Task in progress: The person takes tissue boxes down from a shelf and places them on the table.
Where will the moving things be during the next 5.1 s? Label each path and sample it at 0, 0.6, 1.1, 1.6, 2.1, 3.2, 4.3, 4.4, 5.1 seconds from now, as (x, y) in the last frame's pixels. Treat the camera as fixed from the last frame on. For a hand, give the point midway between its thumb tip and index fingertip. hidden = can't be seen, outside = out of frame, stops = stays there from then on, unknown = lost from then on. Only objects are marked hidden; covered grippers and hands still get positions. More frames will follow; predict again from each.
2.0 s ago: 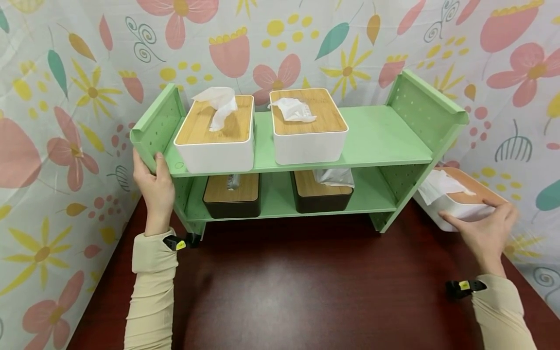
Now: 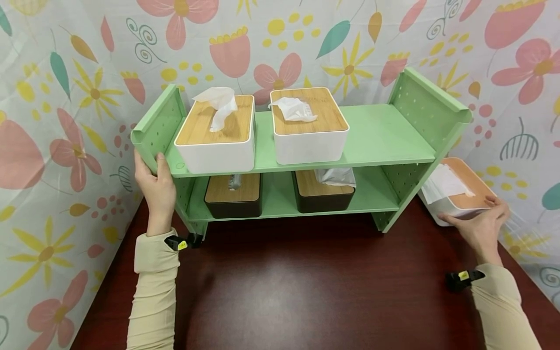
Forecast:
right hand: (471, 204) (481, 201) (482, 199) (470, 186) (448, 188) (389, 179) (348, 147) (343, 144) (319, 138)

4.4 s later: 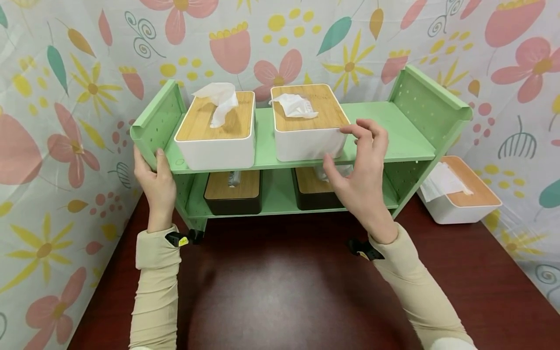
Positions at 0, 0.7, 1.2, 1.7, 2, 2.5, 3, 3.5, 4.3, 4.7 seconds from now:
right hand: (345, 141) (320, 135) (309, 134) (305, 133) (304, 131) (307, 129) (309, 129) (308, 130) (311, 134) (312, 135)

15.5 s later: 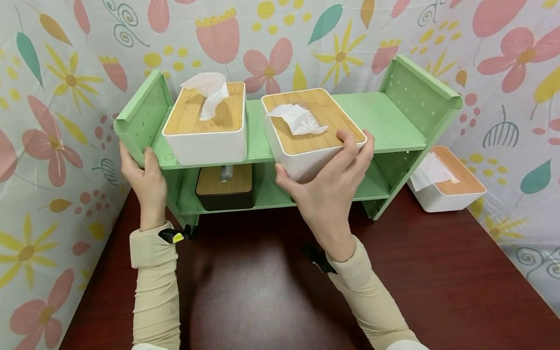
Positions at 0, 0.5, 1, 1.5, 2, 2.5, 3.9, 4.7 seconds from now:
white tissue box with bamboo lid: (312, 132) (313, 134) (314, 136) (315, 137) (316, 138) (317, 141) (320, 144) (322, 147)
right hand: (318, 148) (319, 150) (322, 153) (322, 153) (324, 155) (326, 156) (332, 161) (336, 165)

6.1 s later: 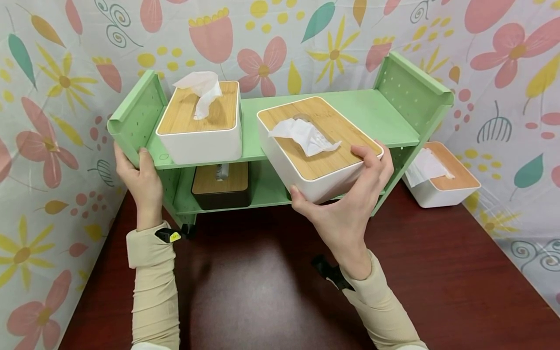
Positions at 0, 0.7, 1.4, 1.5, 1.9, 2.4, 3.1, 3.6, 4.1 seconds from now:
white tissue box with bamboo lid: (318, 147) (319, 148) (320, 149) (321, 150) (322, 152) (324, 155) (326, 158) (329, 160) (330, 163)
right hand: (333, 166) (335, 168) (337, 172) (337, 172) (339, 175) (342, 177) (345, 180) (349, 182) (352, 186)

